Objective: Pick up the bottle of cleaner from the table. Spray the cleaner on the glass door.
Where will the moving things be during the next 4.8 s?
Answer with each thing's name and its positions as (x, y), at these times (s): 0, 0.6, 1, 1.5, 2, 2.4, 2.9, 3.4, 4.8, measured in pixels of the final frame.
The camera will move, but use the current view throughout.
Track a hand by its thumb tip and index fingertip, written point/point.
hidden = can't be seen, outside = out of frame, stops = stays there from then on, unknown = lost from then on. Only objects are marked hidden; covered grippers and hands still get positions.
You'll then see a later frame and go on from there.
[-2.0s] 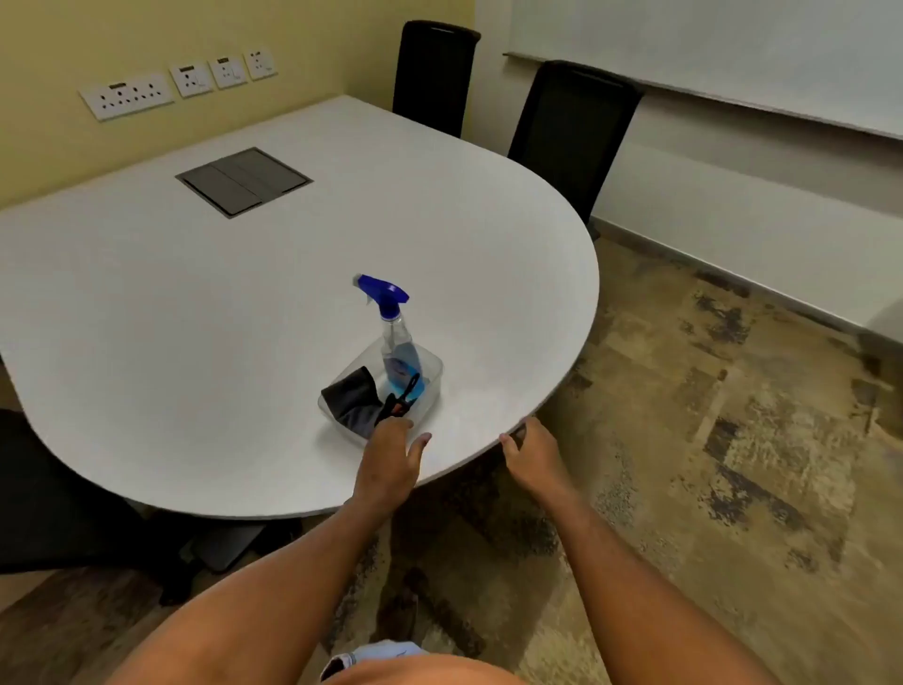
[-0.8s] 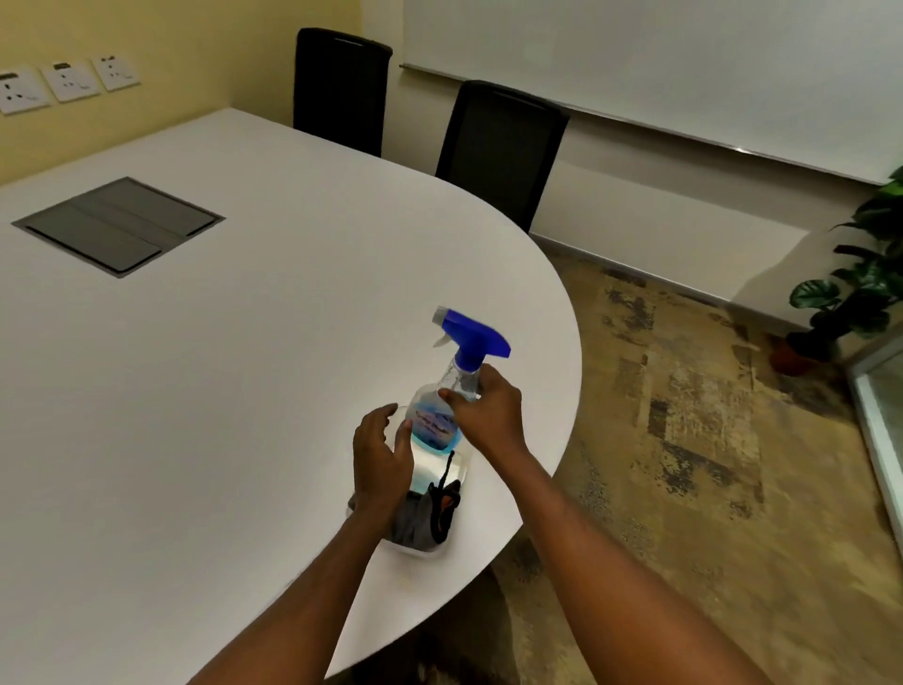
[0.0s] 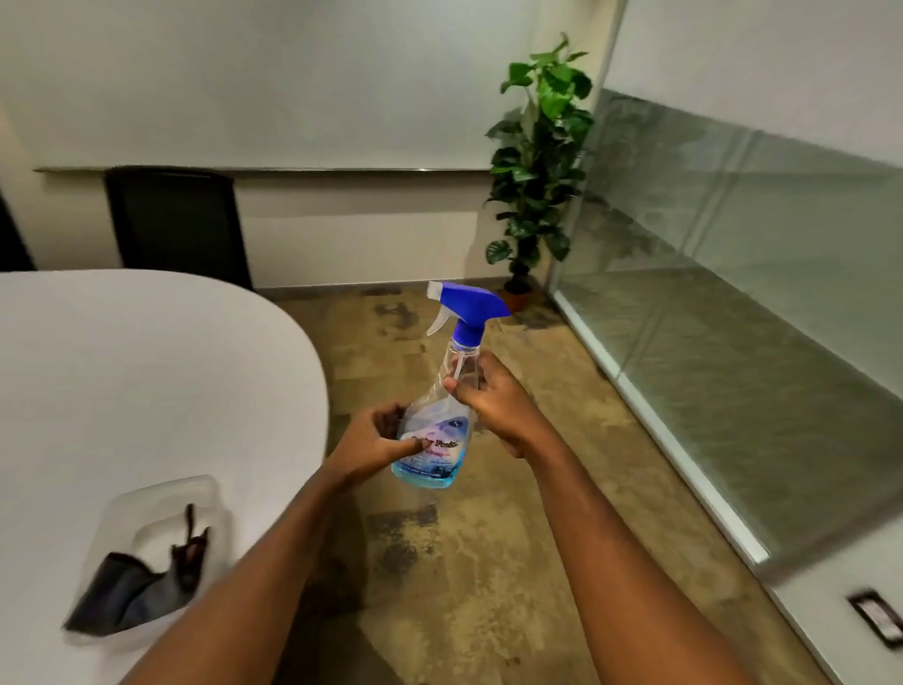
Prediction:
clear spray bottle with blue trigger head: (449, 395) outside outside outside outside hidden hidden hidden hidden
left hand: (424, 443)/(424, 417) (834, 593)/(805, 537) outside outside outside unknown
right hand: (444, 379)/(449, 360) (902, 506)/outside outside outside outside unknown

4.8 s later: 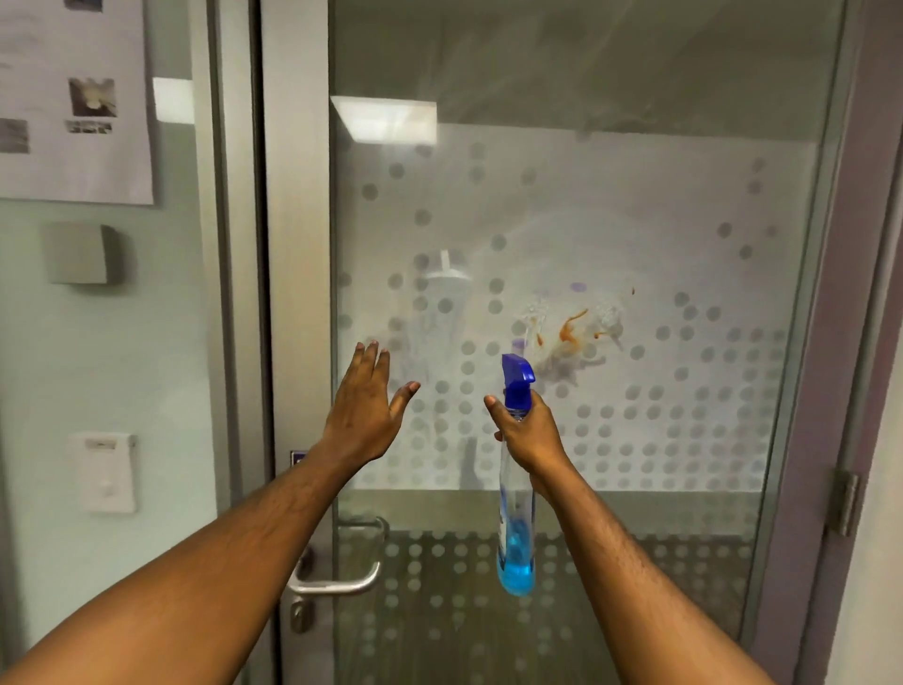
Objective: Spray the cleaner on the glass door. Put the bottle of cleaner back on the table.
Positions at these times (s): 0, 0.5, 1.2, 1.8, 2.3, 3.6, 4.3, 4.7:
clear spray bottle with blue trigger head: (516, 480) (416, 559) outside hidden hidden hidden hidden hidden
left hand: (412, 381)/(382, 347) (321, 496)/(310, 480) outside unknown
right hand: (489, 395)/(503, 392) (386, 471)/(400, 470) outside unknown

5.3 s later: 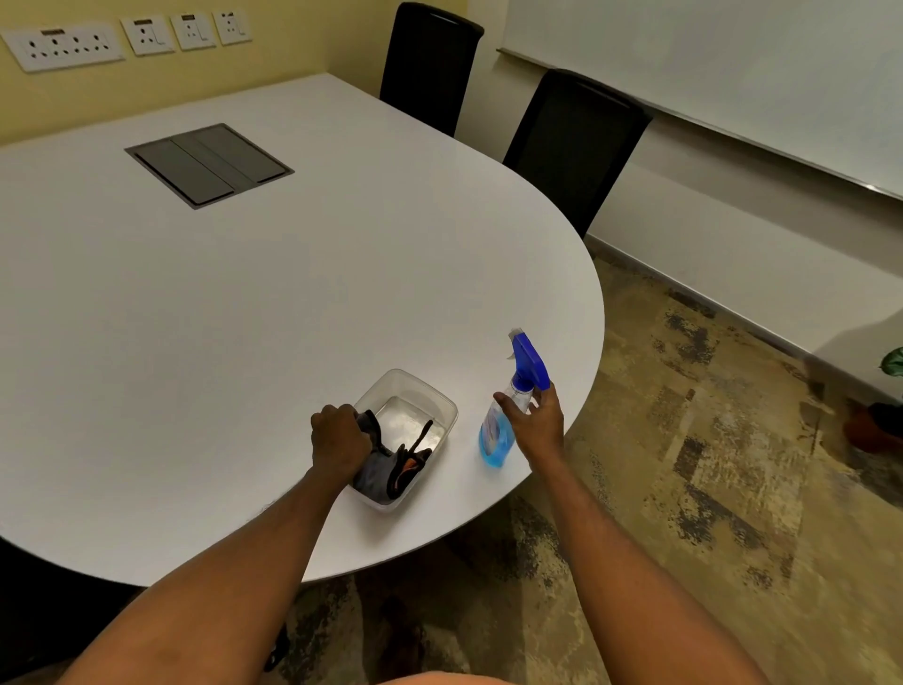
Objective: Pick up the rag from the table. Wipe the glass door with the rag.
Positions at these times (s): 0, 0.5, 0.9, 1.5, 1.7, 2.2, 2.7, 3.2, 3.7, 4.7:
gray rag with black trim: (380, 469) (375, 468) (369, 464) (370, 460) (371, 454) (382, 439) (491, 532) outside outside hidden
left hand: (359, 439)/(351, 422) (338, 448)/(323, 435) (334, 448)/(325, 440) (336, 449)/(331, 447) (344, 435)/(331, 436) (346, 386)/(326, 396) (416, 490)/(405, 485) (594, 660)/(624, 655) outside unknown
right hand: (498, 397)/(531, 380) (405, 451)/(430, 451) (380, 453)/(427, 425) (392, 446)/(408, 434) (391, 441)/(410, 429) (413, 432)/(433, 426) (541, 531)/(537, 526) outside outside unknown

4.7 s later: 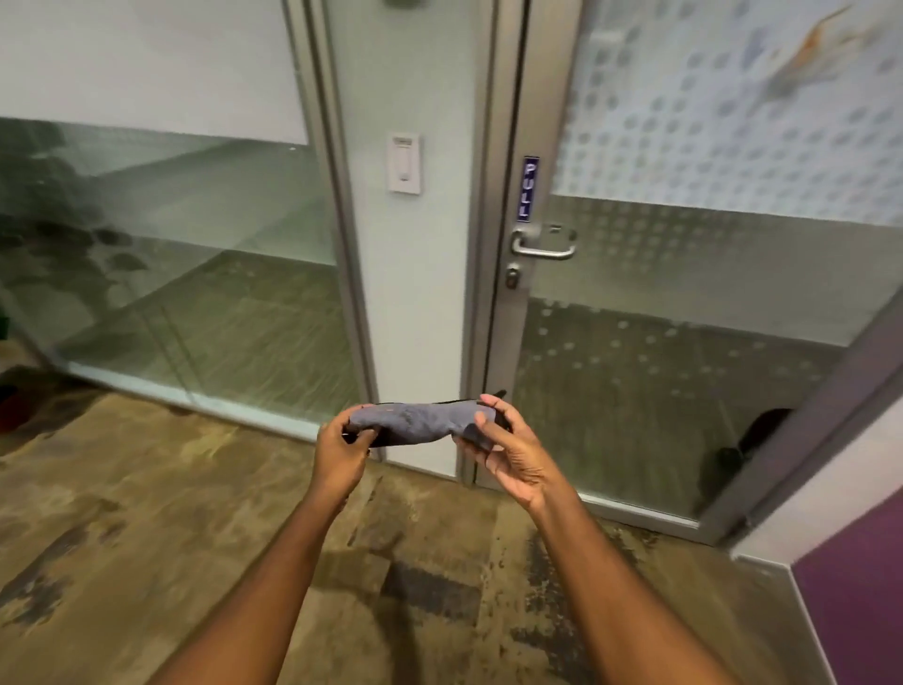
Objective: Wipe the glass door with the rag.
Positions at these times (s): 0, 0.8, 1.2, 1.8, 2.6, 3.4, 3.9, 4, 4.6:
gray rag with black trim: (422, 422) (667, 297) (690, 250) (670, 354) (667, 314) (709, 202) (719, 169) (761, 162) outside
left hand: (371, 432)/(375, 416) (624, 282)/(626, 264) (657, 233)/(660, 223) (649, 339)/(646, 343) (644, 271)/(639, 261) (653, 168)/(648, 151) (664, 116)/(662, 89) (675, 97)/(673, 69) (689, 57)/(688, 23)
right hand: (474, 420)/(479, 402) (703, 303)/(722, 304) (728, 251)/(739, 263) (683, 362)/(673, 364) (669, 298)/(711, 328) (706, 196)/(771, 192) (708, 175)/(751, 151) (742, 167)/(787, 139) outside

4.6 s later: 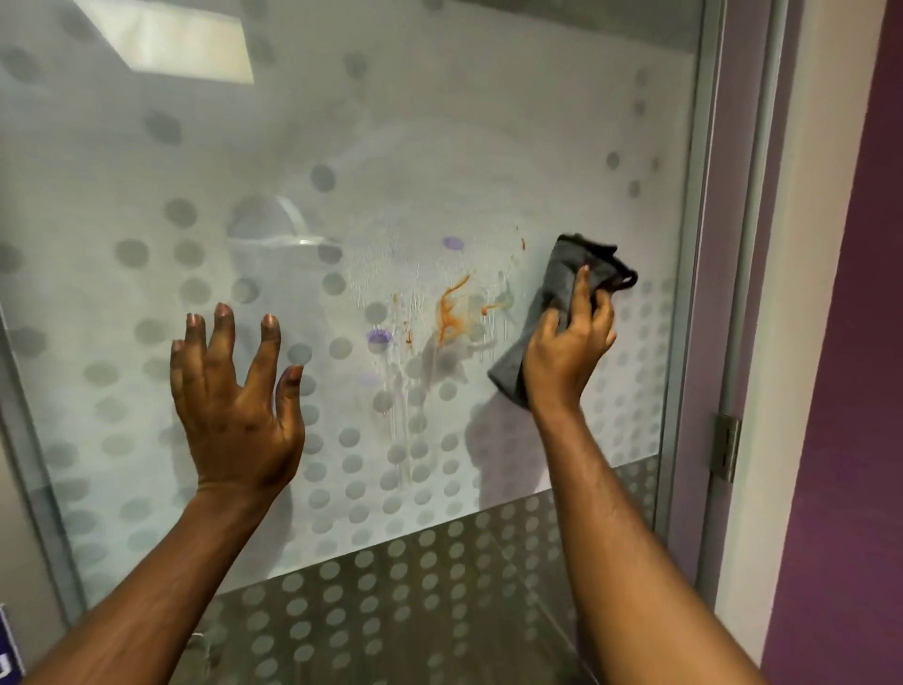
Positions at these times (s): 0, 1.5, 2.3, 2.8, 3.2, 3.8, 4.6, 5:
gray rag with black trim: (562, 318) (396, 379) (472, 323) (462, 467) (524, 344) (474, 450) (392, 646) outside
left hand: (285, 363)/(259, 315) (237, 354)/(222, 308) (255, 355)/(236, 312) (263, 357)/(234, 313) (275, 362)/(237, 312) (276, 379)/(240, 317) (196, 613)/(215, 588) outside
right hand: (557, 312)/(585, 269) (410, 422)/(351, 411) (477, 344)/(435, 329) (459, 502)/(423, 488) (520, 361)/(494, 347) (476, 472)/(473, 425) (426, 621)/(440, 568) outside/(519, 674)

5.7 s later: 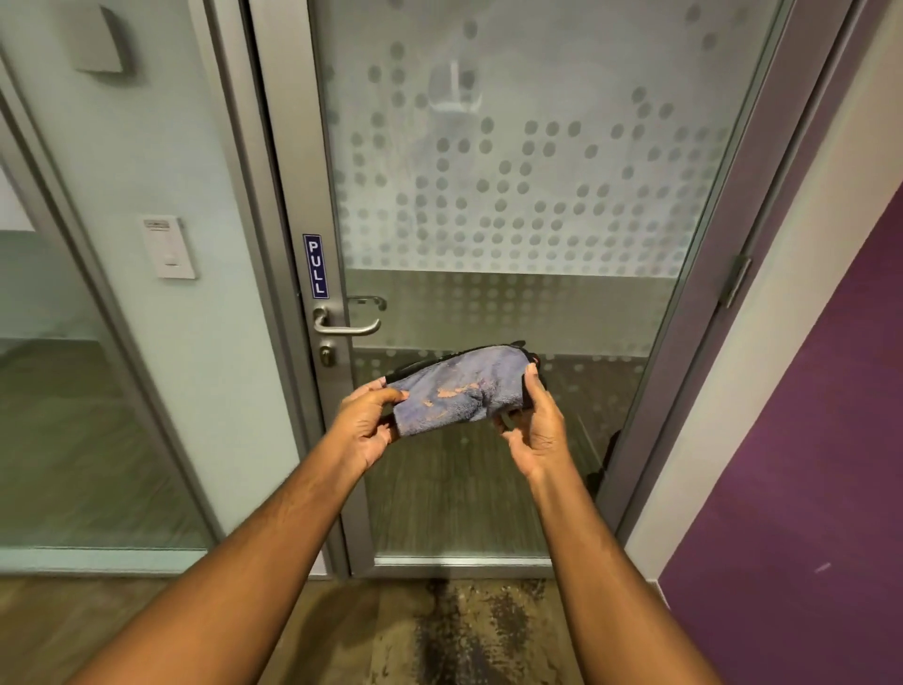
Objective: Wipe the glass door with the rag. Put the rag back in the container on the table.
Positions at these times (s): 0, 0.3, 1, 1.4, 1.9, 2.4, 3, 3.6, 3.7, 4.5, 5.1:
gray rag with black trim: (459, 388) (423, 404) (308, 475) (263, 528) (243, 587) outside outside hidden hidden hidden hidden
left hand: (408, 403)/(399, 382) (365, 409)/(365, 380) (237, 490)/(239, 457) (192, 562)/(194, 533) (160, 652)/(170, 616) outside unknown
right hand: (518, 370)/(510, 371) (473, 406)/(474, 398) (360, 485)/(366, 455) (322, 526)/(318, 497) (304, 566)/(295, 539) outside outside unknown

